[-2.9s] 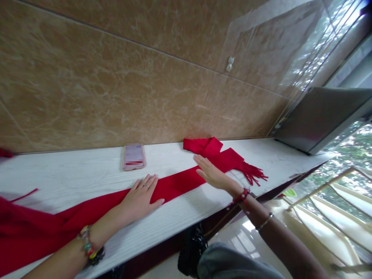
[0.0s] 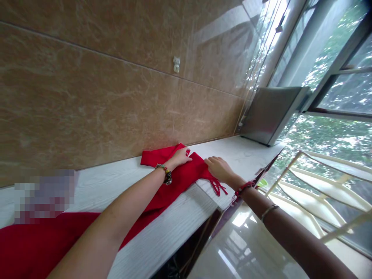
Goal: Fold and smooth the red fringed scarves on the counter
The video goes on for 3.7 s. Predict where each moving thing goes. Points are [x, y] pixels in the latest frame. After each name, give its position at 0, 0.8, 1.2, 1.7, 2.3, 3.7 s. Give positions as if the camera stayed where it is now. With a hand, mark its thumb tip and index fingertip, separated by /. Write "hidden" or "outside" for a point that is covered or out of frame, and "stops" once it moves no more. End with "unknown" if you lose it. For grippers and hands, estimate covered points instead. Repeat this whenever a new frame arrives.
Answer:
long red fringed scarf: [156, 200] [109, 237] [103, 244] [83, 264] [79, 257] [93, 249]
right hand: [210, 166]/[206, 166] [166, 177]/[166, 163] [85, 245]/[85, 218] [100, 237]/[90, 223] [102, 240]/[87, 230] outside/[80, 251]

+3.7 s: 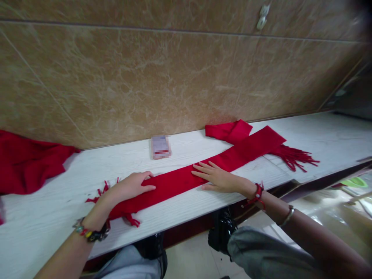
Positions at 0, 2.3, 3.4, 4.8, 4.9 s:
long red fringed scarf: [198, 174] [214, 168] [204, 173] [201, 175] [201, 174]
left hand: [154, 187]/[153, 180] [79, 212]/[91, 210] [82, 224]/[98, 219] [52, 218]/[72, 213] [82, 212]/[97, 204]
right hand: [201, 188]/[191, 173] [192, 195]/[181, 182] [177, 202]/[164, 192] [178, 201]/[167, 191] unknown

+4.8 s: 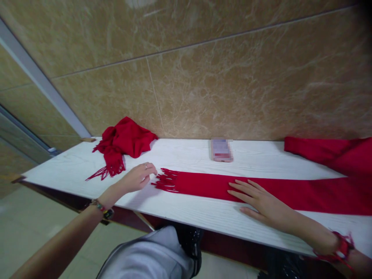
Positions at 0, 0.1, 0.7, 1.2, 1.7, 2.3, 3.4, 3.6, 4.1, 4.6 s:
long red fringed scarf: [285, 194] [286, 193] [283, 194] [279, 193] [277, 192] [279, 193] [284, 194] [283, 194] [283, 191] [272, 187]
left hand: [149, 175]/[157, 176] [164, 179]/[172, 178] [155, 175]/[162, 175] [159, 176]/[166, 178] [154, 177]/[154, 181] [159, 181]/[160, 187] [191, 191]/[192, 177] [158, 179]/[155, 170] [209, 190]/[208, 177] [200, 183]/[202, 172]

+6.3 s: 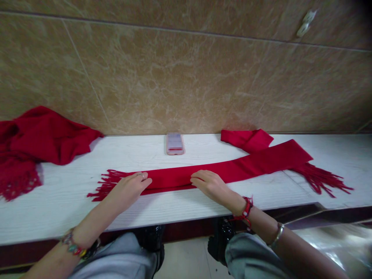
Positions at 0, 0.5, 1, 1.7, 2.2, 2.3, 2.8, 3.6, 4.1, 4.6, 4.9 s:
left hand: [138, 184]/[149, 184] [131, 183]/[138, 188] [128, 188]/[134, 191] [126, 191]/[130, 195] [121, 193]/[127, 196] [120, 196]/[130, 197] [140, 186]/[143, 179] [170, 193]/[175, 184] [169, 187]/[177, 185] stops
right hand: [193, 183]/[191, 184] [193, 183]/[195, 188] [188, 185]/[187, 187] [190, 186]/[187, 187] [190, 187]/[186, 187] [190, 190]/[186, 191] [185, 199]/[176, 188] [191, 189]/[185, 181] [222, 183]/[216, 184] [226, 179]/[222, 181] [231, 181]/[226, 182]

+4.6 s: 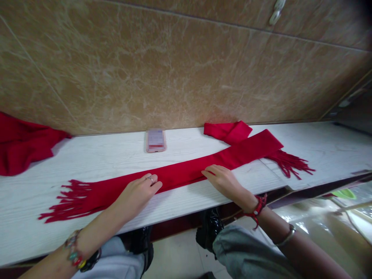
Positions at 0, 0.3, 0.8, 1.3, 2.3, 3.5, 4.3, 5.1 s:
left hand: [150, 187]/[159, 188] [147, 187]/[158, 187] [148, 196]/[155, 196] [167, 187]/[169, 185] [181, 187]/[181, 188] [185, 185]/[186, 171] [181, 177]/[188, 170] [172, 178]/[182, 171]
right hand: [206, 174]/[203, 177] [210, 175]/[206, 177] [214, 183]/[206, 181] [194, 185]/[189, 183] [200, 183]/[197, 185] [254, 149]/[250, 140] [247, 143]/[244, 132] [196, 175]/[191, 163]

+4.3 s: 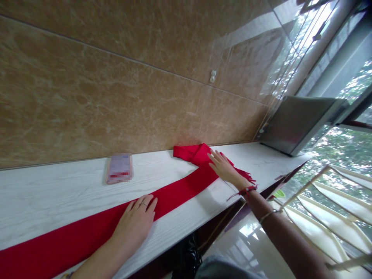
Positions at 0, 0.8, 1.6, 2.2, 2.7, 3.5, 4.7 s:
long red fringed scarf: [166, 198] [158, 203] [159, 203] [153, 207] [149, 210] [149, 211] [153, 208]
left hand: [149, 211]/[157, 199] [137, 214]/[151, 202] [112, 239]/[115, 219] [82, 268]/[81, 235] outside/[55, 266] outside outside/[26, 256]
right hand: [209, 165]/[206, 155] [166, 205]/[161, 191] [130, 237]/[123, 219] [102, 249]/[97, 224] [87, 269]/[80, 251] [89, 266]/[90, 265] [125, 245]/[121, 214]

